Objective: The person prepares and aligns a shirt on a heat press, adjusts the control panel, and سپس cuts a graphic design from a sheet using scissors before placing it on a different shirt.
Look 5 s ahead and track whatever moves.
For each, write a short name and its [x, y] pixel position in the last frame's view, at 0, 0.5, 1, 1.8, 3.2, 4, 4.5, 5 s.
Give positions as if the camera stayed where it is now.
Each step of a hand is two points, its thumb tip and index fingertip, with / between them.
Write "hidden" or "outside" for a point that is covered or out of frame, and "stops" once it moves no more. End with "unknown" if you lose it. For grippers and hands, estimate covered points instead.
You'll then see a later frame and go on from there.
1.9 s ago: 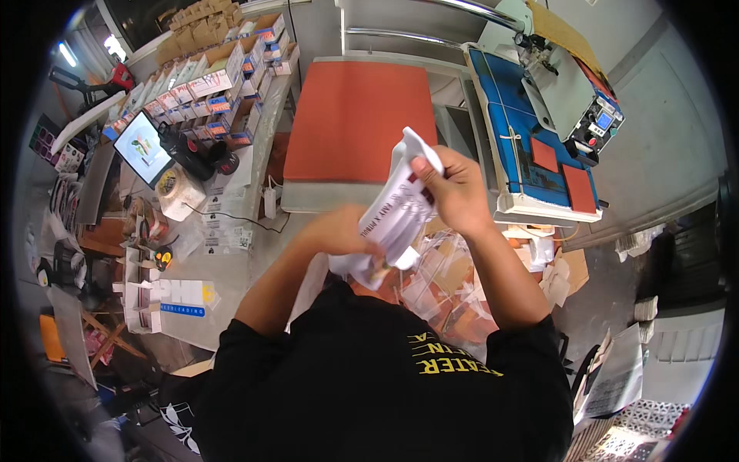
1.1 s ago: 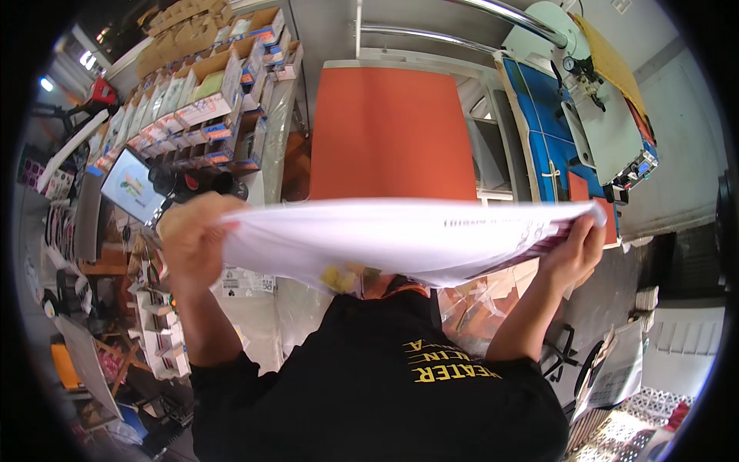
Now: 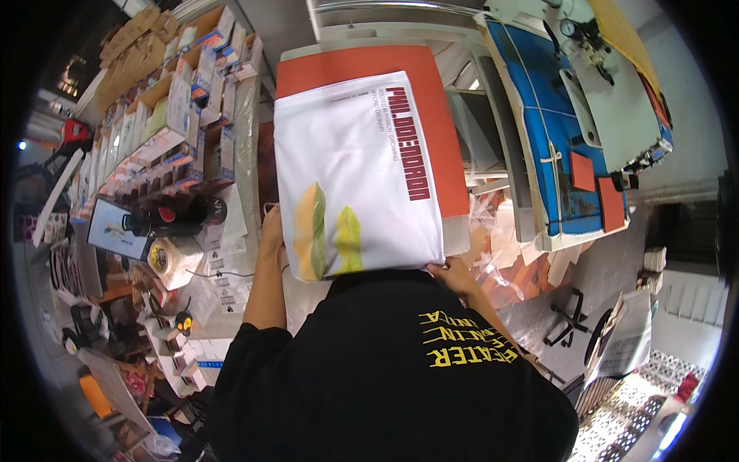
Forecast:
white printed T-shirt: [356, 179] [338, 188] [343, 182] [333, 154] [342, 168] [346, 192] [345, 175] [352, 200]
left hand: [286, 200]/[299, 200] [235, 200]/[247, 206] [266, 121]/[266, 118] [266, 72]/[260, 76] [298, 245]/[320, 245] [295, 308]/[311, 304] [345, 271]/[334, 264] [314, 323]/[318, 310]
right hand: [428, 268]/[430, 263] [419, 280]/[429, 282] [430, 159]/[435, 161] [383, 54]/[390, 52] [414, 242]/[423, 238] [419, 275]/[426, 275] [400, 275]/[409, 261] [407, 290]/[411, 287]

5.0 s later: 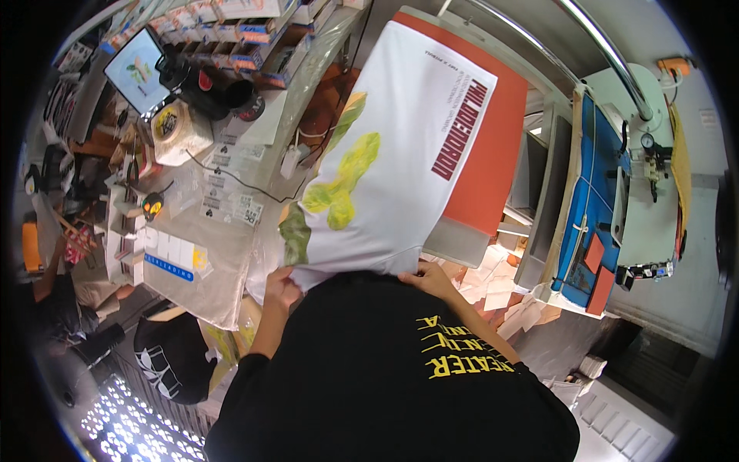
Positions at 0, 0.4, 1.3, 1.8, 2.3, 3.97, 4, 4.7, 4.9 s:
white printed T-shirt: [387, 167] [380, 153] [391, 134] [392, 142] [343, 152] [337, 325] stops
blue heat press head with control panel: [612, 199] [612, 199] [601, 192] [559, 167] [497, 131] [470, 120] [466, 117] [462, 121] [461, 124]
left hand: [287, 266]/[295, 256] [277, 263]/[287, 256] [444, 236]/[449, 188] [301, 222]/[305, 224] [297, 230]/[304, 229] unknown
right hand: [399, 275]/[401, 275] [524, 253]/[518, 240] [610, 244]/[617, 260] [605, 238]/[619, 244] [570, 182]/[608, 188] [489, 187]/[502, 177] stops

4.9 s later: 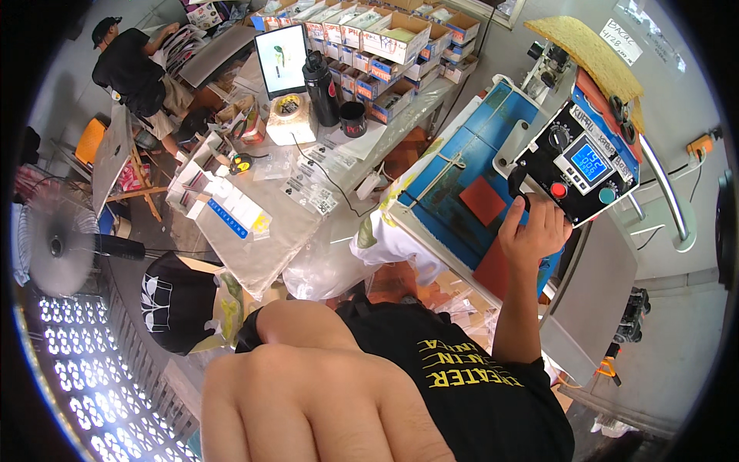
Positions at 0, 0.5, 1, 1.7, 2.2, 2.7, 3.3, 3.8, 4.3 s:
left hand: outside outside outside outside outside [430, 265]/[380, 196] [425, 218]/[390, 170] [368, 202]/[418, 154] [348, 218]/[421, 202]

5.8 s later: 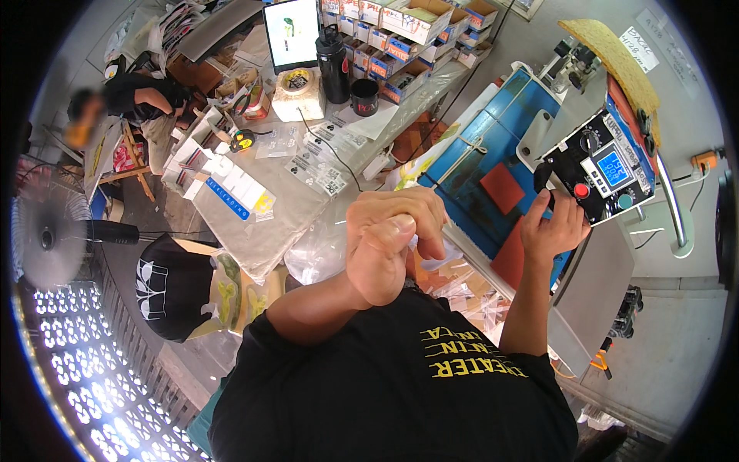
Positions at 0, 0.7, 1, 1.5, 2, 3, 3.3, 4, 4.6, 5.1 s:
white printed T-shirt: [439, 150] [439, 150] [439, 150] [439, 150] [462, 150] [229, 359] outside outside outside outside
blue heat press head with control panel: [531, 162] [540, 155] [557, 167] [591, 215] [606, 213] hidden hidden hidden hidden hidden
left hand: [408, 221]/[433, 254] [412, 153]/[438, 188] [437, 126]/[456, 160] [405, 239]/[409, 243] [408, 226]/[415, 226] outside unknown
right hand: [548, 189]/[554, 187] [546, 196]/[555, 197] [569, 218]/[574, 221] [616, 250]/[612, 268] [441, 229]/[441, 233] [188, 210]/[161, 181] unknown

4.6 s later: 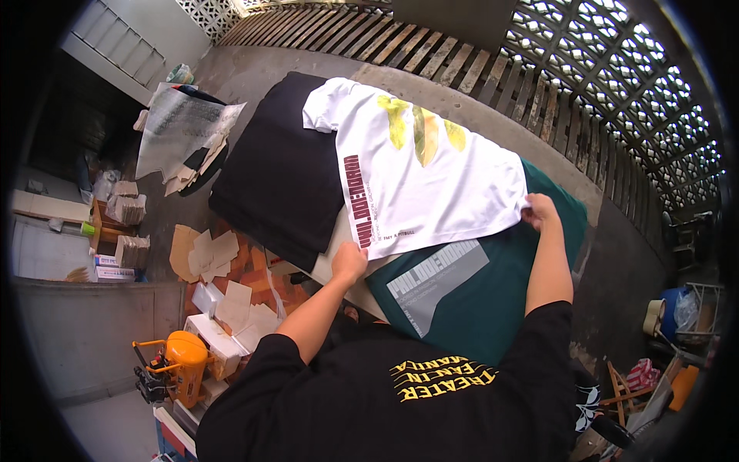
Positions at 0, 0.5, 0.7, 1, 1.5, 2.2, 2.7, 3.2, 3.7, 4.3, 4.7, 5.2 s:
white printed T-shirt: [421, 171] [414, 165] [428, 161] [419, 60] [299, 172] [330, 188] stops
dark green printed T-shirt: [485, 277] [485, 277] [485, 277] [485, 277] [485, 277] [485, 277] [485, 277] [485, 277] [485, 277] [485, 277] [485, 277] [490, 315]
translucent transfer film: [434, 281] [434, 281] [434, 281] [434, 281] [434, 281] [434, 281] [444, 273] [442, 273] [451, 273] [517, 378] [409, 434] outside
left hand: [366, 251]/[354, 249] [374, 251]/[367, 249] [343, 210]/[358, 209] [232, 15]/outside [195, 165]/[202, 159] [374, 306]/[390, 301] [370, 296]/[382, 289] [369, 297]/[383, 291] [369, 298]/[384, 291] [394, 302]/[409, 287] [459, 260]/[475, 234] [379, 263]/[391, 245]
right hand: [527, 194]/[525, 194] [543, 131]/[539, 124] [554, 145]/[551, 137] [596, 68]/[596, 58] [381, 288]/[381, 277] [407, 312]/[409, 301] [391, 289]/[393, 279] [389, 288]/[393, 271] [441, 289]/[456, 287] [521, 408]/[519, 408] [383, 450]/[385, 449] [332, 452]/[334, 452]

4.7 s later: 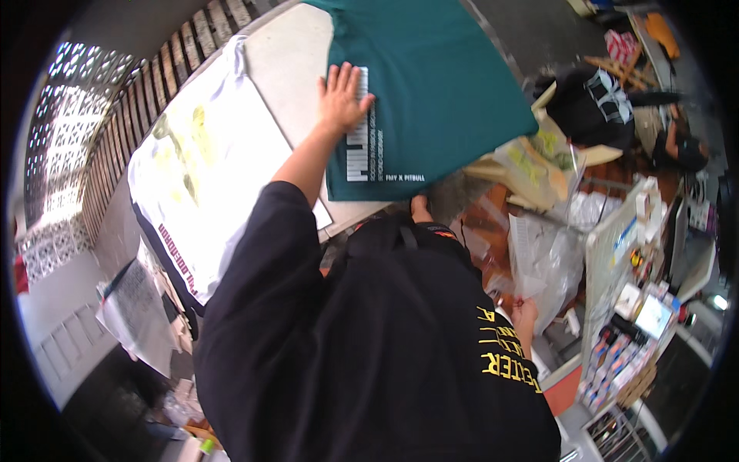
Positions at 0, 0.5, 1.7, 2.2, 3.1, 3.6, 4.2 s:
dark green printed T-shirt: [421, 98] [449, 100] [609, 158] [680, 339] [573, 409] [551, 390] [552, 398]
translucent transfer film: [525, 260] [533, 322] hidden hidden hidden hidden hidden
left hand: [374, 99]/[358, 71] [328, 179]/[317, 158] [575, 222]/[573, 224] [645, 298]/[637, 288] [608, 314]/[608, 320] [599, 385]/[601, 380] [586, 367]/[588, 362]
right hand: [526, 294]/[526, 291] [499, 340]/[500, 338] [545, 227]/[560, 209] [607, 317]/[629, 279] [537, 438]/[537, 438] [529, 447]/[522, 454] [480, 404]/[476, 399]

